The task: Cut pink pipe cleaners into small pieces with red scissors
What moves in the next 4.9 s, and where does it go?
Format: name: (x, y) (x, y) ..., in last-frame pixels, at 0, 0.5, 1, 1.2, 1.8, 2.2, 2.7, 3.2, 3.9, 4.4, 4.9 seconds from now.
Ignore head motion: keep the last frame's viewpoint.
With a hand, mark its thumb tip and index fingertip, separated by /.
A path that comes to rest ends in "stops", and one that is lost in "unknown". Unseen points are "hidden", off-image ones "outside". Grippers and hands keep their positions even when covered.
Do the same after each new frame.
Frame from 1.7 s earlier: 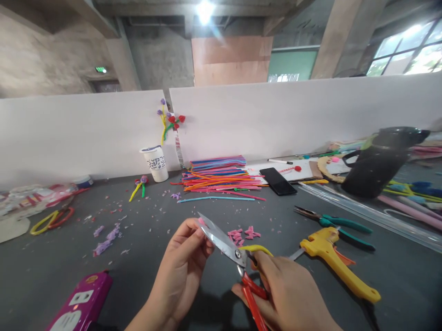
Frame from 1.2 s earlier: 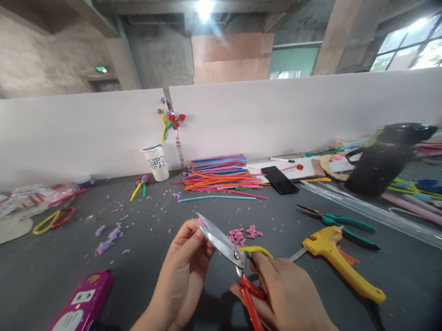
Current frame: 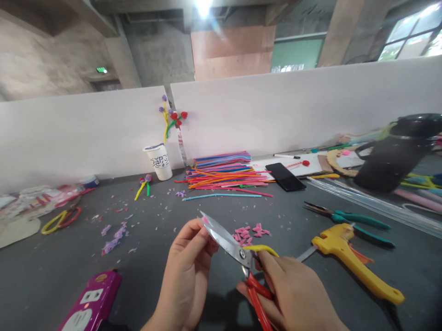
right hand: (243, 281)/(258, 272) (246, 282)/(259, 271) (246, 279)/(260, 273) (246, 279)/(261, 276) (248, 279)/(263, 278) (246, 283)/(260, 276) (247, 284)/(261, 281) stops

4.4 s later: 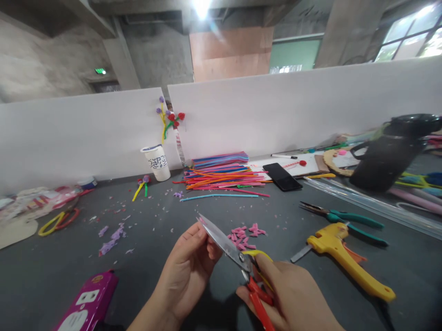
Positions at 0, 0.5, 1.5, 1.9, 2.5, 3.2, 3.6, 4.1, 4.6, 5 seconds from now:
scissors with red and yellow handles: (246, 263) (246, 263) (260, 237) (256, 243) (253, 265) (259, 270) (258, 270) (257, 269) stops
small pink pipe cleaner piece: (202, 223) (202, 225) (247, 273) (233, 259) (213, 241) (216, 236) stops
left hand: (210, 229)/(210, 229) (210, 230)/(210, 230) (251, 272)/(255, 277) (252, 276)/(251, 270) (219, 238)/(217, 237) (222, 244)/(222, 243) (222, 242)/(222, 239) (220, 240)/(220, 240) (220, 239)/(220, 239) (218, 238)/(216, 237)
right hand: (240, 286)/(257, 284) (242, 285)/(257, 282) (247, 258)/(248, 262) (251, 267)/(259, 270) (247, 298)/(262, 275) (252, 297)/(266, 282) (251, 297)/(266, 283) (249, 296)/(264, 280) (249, 291)/(267, 284) (250, 290)/(269, 284)

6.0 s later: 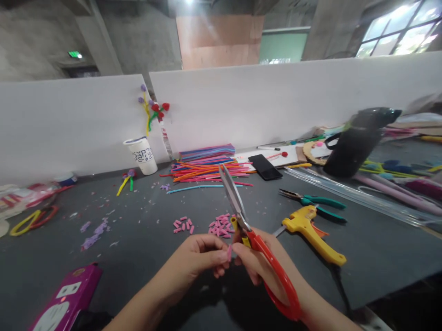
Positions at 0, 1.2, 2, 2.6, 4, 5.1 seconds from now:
scissors with red and yellow handles: (245, 228) (237, 229) (234, 247) (232, 246) (234, 250) (247, 225)
small pink pipe cleaner piece: (229, 253) (226, 251) (194, 216) (194, 217) (193, 219) (229, 253)
left hand: (230, 255)/(230, 259) (222, 252)/(225, 258) (197, 222)/(197, 222) (196, 222)/(197, 222) (198, 226)/(196, 225) (231, 258)/(230, 263)
right hand: (233, 245)/(238, 254) (229, 245)/(236, 251) (226, 266)/(239, 254) (225, 261)/(239, 252) (225, 268)/(240, 263) (231, 245)/(233, 250)

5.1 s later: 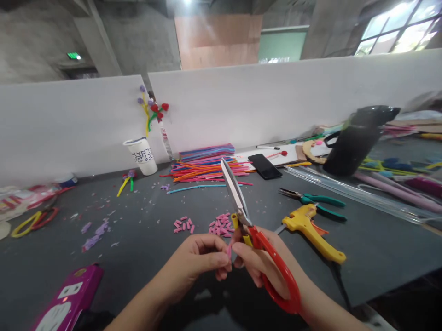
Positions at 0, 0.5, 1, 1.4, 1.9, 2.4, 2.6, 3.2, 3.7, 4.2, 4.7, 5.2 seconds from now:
scissors with red and yellow handles: (247, 224) (241, 223) (243, 221) (245, 218) (238, 232) (246, 225) (259, 218) (201, 218) (200, 219) (208, 220) (207, 223) (215, 240)
small pink pipe cleaner piece: (229, 252) (227, 248) (223, 241) hidden hidden hidden hidden hidden hidden hidden hidden hidden
small pink pipe cleaner piece: hidden hidden hidden hidden hidden (195, 226) (203, 221) (197, 238) (195, 234) (192, 229) (190, 225) (169, 220)
left hand: (231, 257)/(230, 262) (230, 251)/(228, 255) (222, 238)/(227, 248) (210, 231)/(213, 229) (189, 227)/(189, 232) (194, 228)/(196, 234) (200, 225)/(201, 230) (199, 243)/(202, 242) (198, 239)/(198, 239) (203, 247)/(207, 242) (192, 231)/(191, 231) (171, 224)/(170, 227)
right hand: (231, 244)/(233, 249) (230, 247)/(233, 248) (230, 238)/(233, 242) (238, 236)/(240, 238) (253, 239)/(256, 238) (250, 236)/(254, 236) (253, 231)/(258, 239) (204, 239)/(205, 238) (205, 242)/(203, 239) (208, 240)/(210, 238) (204, 240)/(209, 238) (215, 265)/(221, 247)

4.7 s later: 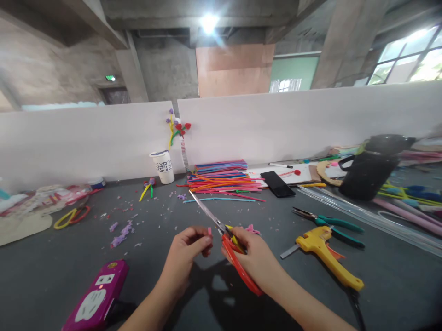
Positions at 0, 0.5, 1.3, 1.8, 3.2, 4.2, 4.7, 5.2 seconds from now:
scissors with red and yellow handles: (224, 233) (231, 249) (229, 254) (229, 254) (235, 254) (229, 258) (231, 254) (231, 255)
small pink pipe cleaner piece: (210, 233) (195, 225) (189, 223) stops
left hand: (212, 238)/(211, 238) (197, 230)/(196, 232) (190, 229)/(192, 228) (190, 228)/(192, 228) (193, 227)/(194, 228) (195, 226)/(194, 229) (191, 224)/(193, 229) (191, 227)/(191, 229)
right hand: (222, 248)/(226, 247) (232, 273)/(237, 257) (229, 275)/(239, 261) (230, 274)/(240, 261) (230, 272)/(240, 267) (226, 279)/(236, 271) (229, 273)/(240, 268) (228, 276)/(238, 265)

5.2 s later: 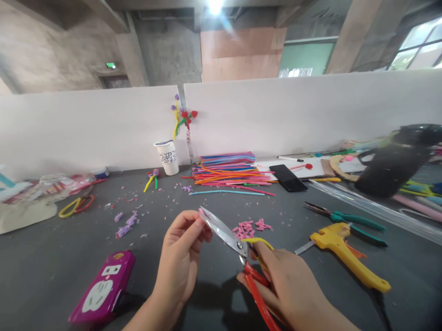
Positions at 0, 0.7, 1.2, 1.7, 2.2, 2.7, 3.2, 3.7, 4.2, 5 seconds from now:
scissors with red and yellow handles: (243, 250) (242, 251) (240, 250) (240, 249) (239, 250) (239, 251) (244, 255) (245, 230) (239, 227) (246, 225)
small pink pipe cleaner piece: (202, 214) (201, 218) (200, 217) (200, 217) (200, 217) (199, 217) (206, 217) (236, 252) hidden hidden
left hand: (203, 220)/(203, 222) (202, 223)/(204, 227) (201, 223)/(204, 225) (201, 223)/(203, 225) (201, 223)/(203, 224) (201, 221)/(204, 223) (210, 226)/(210, 224) (238, 254)/(238, 256) (239, 262)/(241, 266) (232, 252)/(240, 256)
right hand: (241, 273)/(252, 261) (241, 273)/(252, 261) (240, 271)/(251, 260) (241, 268)/(251, 260) (240, 268)/(252, 263) (240, 268)/(251, 264) (242, 278)/(255, 274) (233, 246)/(241, 248) (239, 254)/(242, 252) (239, 244)/(244, 246)

